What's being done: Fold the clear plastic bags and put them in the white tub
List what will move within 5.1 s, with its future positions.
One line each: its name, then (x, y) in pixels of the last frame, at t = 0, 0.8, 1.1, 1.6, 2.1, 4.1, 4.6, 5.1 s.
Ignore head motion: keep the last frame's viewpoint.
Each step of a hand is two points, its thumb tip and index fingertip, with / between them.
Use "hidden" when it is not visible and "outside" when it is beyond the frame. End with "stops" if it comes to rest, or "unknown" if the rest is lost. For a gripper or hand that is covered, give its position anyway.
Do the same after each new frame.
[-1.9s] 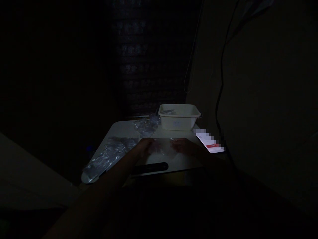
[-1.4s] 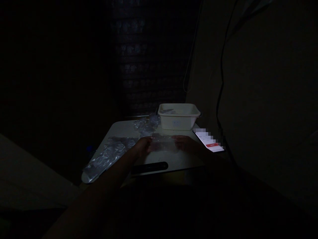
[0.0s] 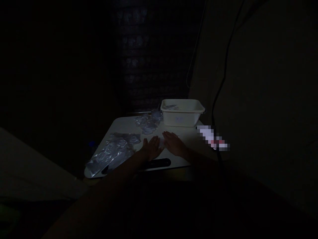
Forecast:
clear plastic bag: (161, 142) (164, 143) (166, 143) (169, 143) (167, 142) (165, 135) (166, 140) (163, 142)
right hand: (164, 141)/(162, 134) (167, 144)/(168, 137) (172, 144)/(173, 137) (176, 135)/(176, 136) (172, 135)/(172, 134) (168, 133)/(166, 133) (175, 131)/(171, 128) (162, 142)/(161, 136)

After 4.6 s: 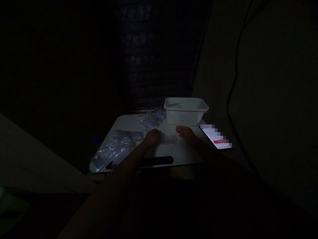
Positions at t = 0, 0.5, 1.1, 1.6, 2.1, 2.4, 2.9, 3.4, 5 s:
clear plastic bag: (168, 138) (166, 140) (166, 142) (166, 141) (166, 142) (170, 141) (167, 141) (166, 137) (172, 131)
left hand: (160, 133)/(163, 135) (170, 145)/(168, 135) unknown
right hand: (178, 130)/(174, 127) (165, 140)/(164, 134) (165, 142)/(165, 136) (165, 142)/(165, 136) (166, 141)/(165, 136) (170, 136)/(169, 134) (168, 135)/(167, 136) (169, 131)/(168, 130) (177, 131)/(178, 132)

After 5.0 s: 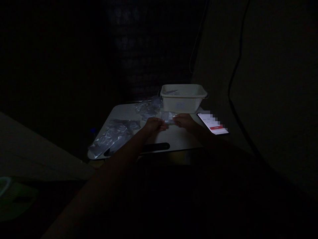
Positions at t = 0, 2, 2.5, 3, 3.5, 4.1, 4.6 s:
clear plastic bag: (168, 118) (176, 81) (172, 92) stops
left hand: (163, 122)/(164, 122) (157, 91)/(162, 90) (168, 96)/(167, 97) (171, 95)/(167, 101) (161, 87)/(159, 88) (143, 116)/(144, 112) (152, 111)/(152, 113)
right hand: (173, 119)/(174, 119) (179, 84)/(181, 83) (172, 91)/(175, 90) (172, 98)/(172, 97) (178, 84)/(174, 83) (160, 116)/(157, 114) (157, 115)/(156, 116)

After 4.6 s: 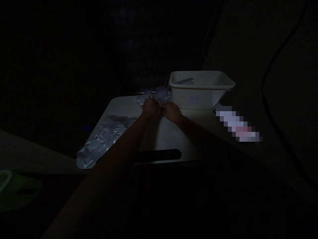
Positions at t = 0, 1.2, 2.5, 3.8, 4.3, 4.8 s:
clear plastic bag: (161, 106) (170, 112) (172, 110) (172, 111) (173, 110) (168, 126)
left hand: (157, 105)/(157, 107) (160, 115)/(159, 117) (146, 107)/(147, 107) (145, 106)/(147, 104) (143, 110)/(147, 104) (147, 117)/(147, 117)
right hand: (163, 111)/(161, 111) (181, 106)/(182, 106) (196, 108)/(194, 109) (197, 106)/(194, 105) (206, 112)/(200, 109) (179, 131)/(178, 134)

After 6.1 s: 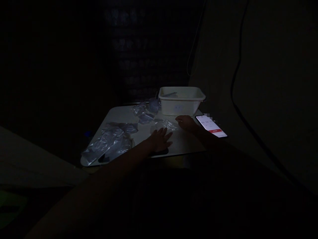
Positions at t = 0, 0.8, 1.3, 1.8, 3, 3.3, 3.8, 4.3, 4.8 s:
clear plastic bag: (166, 126) (161, 128) (163, 128) (164, 129) (160, 128) (157, 132) (159, 130) (159, 133) (162, 130)
left hand: (173, 144)/(172, 134) (162, 143)/(161, 134) (160, 133)/(156, 128) unknown
right hand: (180, 122)/(175, 121) (170, 128)/(162, 126) (172, 127)/(166, 124) (171, 126)/(166, 124) unknown

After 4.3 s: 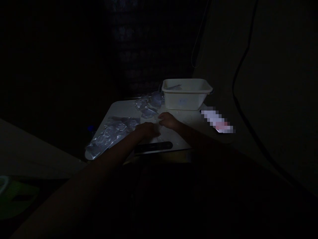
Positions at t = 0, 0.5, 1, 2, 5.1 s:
clear plastic bag: (162, 127) (165, 124) (167, 123) (165, 125) (174, 122)
left hand: (162, 137)/(153, 135) (166, 136)/(158, 135) (163, 131)/(162, 130) (165, 138)/(162, 128) (192, 141)/(187, 135)
right hand: (160, 123)/(158, 119) (172, 123)/(170, 121) (174, 124)/(171, 119) (164, 122)/(165, 113) unknown

